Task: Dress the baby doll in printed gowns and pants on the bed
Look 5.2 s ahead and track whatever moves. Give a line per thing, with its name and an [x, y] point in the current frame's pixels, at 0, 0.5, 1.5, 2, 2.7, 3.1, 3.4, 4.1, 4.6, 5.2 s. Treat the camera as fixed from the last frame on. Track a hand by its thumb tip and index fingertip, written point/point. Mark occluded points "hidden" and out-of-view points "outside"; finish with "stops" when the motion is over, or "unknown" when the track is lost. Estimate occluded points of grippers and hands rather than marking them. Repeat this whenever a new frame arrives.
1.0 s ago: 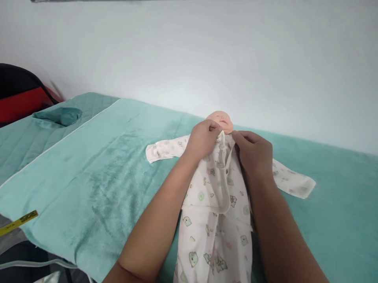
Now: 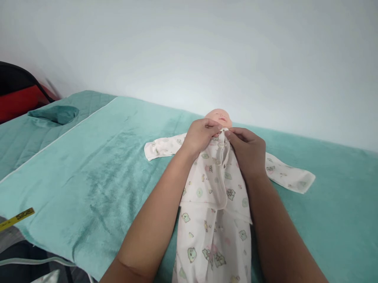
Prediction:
left hand: [223, 128]/[222, 130] [225, 125]/[221, 133] [222, 130]/[220, 132] [220, 133]/[219, 129] [221, 132]/[220, 127] [216, 132]/[220, 128] [217, 131]/[219, 127] [217, 146]/[219, 151] [217, 141]/[219, 146] [220, 142]/[220, 144]
right hand: [228, 134]/[225, 132] [226, 135]/[223, 132] [226, 135]/[223, 132] [224, 137]/[221, 136] [222, 138]/[226, 132] [222, 138]/[225, 133] [223, 138]/[224, 134] [216, 153]/[224, 159] [226, 144]/[228, 146] [228, 143]/[228, 146]

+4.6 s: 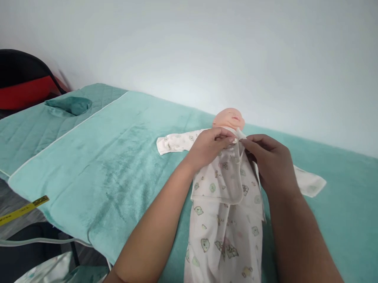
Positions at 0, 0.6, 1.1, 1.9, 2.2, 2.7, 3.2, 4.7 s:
left hand: [234, 139]/[236, 144] [237, 140]/[236, 142] [238, 141]/[234, 144] [223, 136]/[233, 132] [235, 127]/[230, 138] [230, 132]/[231, 138] [234, 131]/[233, 135] [228, 128]/[234, 132]
right hand: [242, 142]/[244, 144] [245, 141]/[243, 144] [235, 147]/[237, 143] [242, 145]/[241, 139] [239, 143]/[235, 136] [240, 143]/[236, 135] [239, 142]/[236, 133] [238, 141]/[231, 133]

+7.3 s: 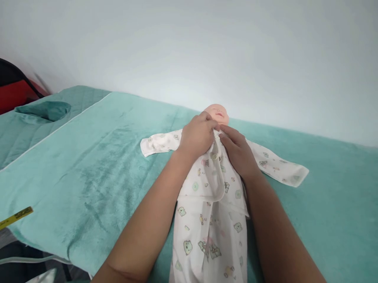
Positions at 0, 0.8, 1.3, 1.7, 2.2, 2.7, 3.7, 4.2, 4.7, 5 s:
left hand: [208, 129]/[219, 133] [206, 127]/[216, 129] [203, 129]/[213, 128] [213, 154]/[218, 158] [212, 159]/[215, 160] [222, 160]/[221, 161] [222, 160]/[220, 159] [226, 161]/[219, 158] [218, 161]/[216, 156] [216, 161]/[216, 157]
right hand: [221, 136]/[215, 128] [224, 136]/[214, 133] [237, 133]/[231, 134] [218, 171]/[227, 177] [218, 169]/[223, 176] [224, 157]/[226, 170] [223, 161]/[225, 162] [218, 164]/[221, 161] [221, 160]/[223, 161] [221, 160]/[223, 161]

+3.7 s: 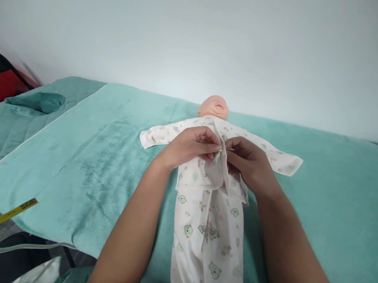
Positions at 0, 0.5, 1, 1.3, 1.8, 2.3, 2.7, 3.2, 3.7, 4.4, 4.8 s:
left hand: [222, 149]/[220, 148] [225, 150]/[219, 147] [218, 150]/[216, 146] [216, 151]/[216, 146] [222, 144]/[219, 146] [194, 162]/[198, 161] [174, 194]/[181, 189] [149, 167]/[150, 156] [138, 141]/[140, 128] [154, 141]/[154, 130] [166, 184]/[170, 169]
right hand: [223, 150]/[224, 151] [218, 154]/[221, 151] [221, 149]/[223, 151] [220, 149]/[222, 151] [220, 150]/[223, 151] [221, 177]/[221, 176] [241, 209]/[239, 196] [267, 192]/[272, 184] [279, 159]/[284, 156] [262, 157]/[263, 147] [243, 203]/[244, 192]

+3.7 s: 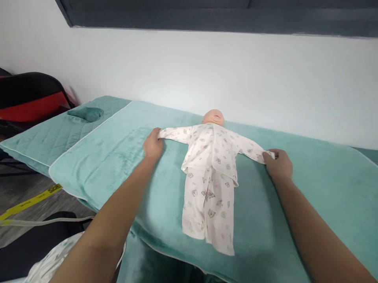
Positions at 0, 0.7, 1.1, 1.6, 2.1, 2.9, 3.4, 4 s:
white printed baby pants: [209, 206] [209, 206] [209, 206] [209, 206] [209, 206] [208, 202] [208, 207] [207, 198]
left hand: [158, 139]/[159, 131] [170, 140]/[170, 132] [180, 166]/[182, 156] [185, 172]/[187, 171] [196, 169]/[200, 163] [193, 235]/[198, 223] [177, 242]/[185, 235] [197, 149]/[194, 139]
right hand: [265, 154]/[269, 153] [251, 153]/[252, 146] [233, 179]/[235, 174] [238, 184]/[240, 187] [236, 185]/[238, 182] [207, 241]/[200, 235] [210, 260]/[205, 260] [232, 152]/[227, 148]

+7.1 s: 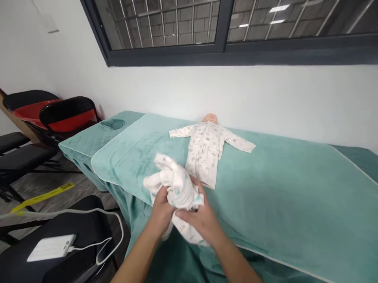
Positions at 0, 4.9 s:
left hand: [180, 191]/[178, 182] [231, 194]/[241, 191]

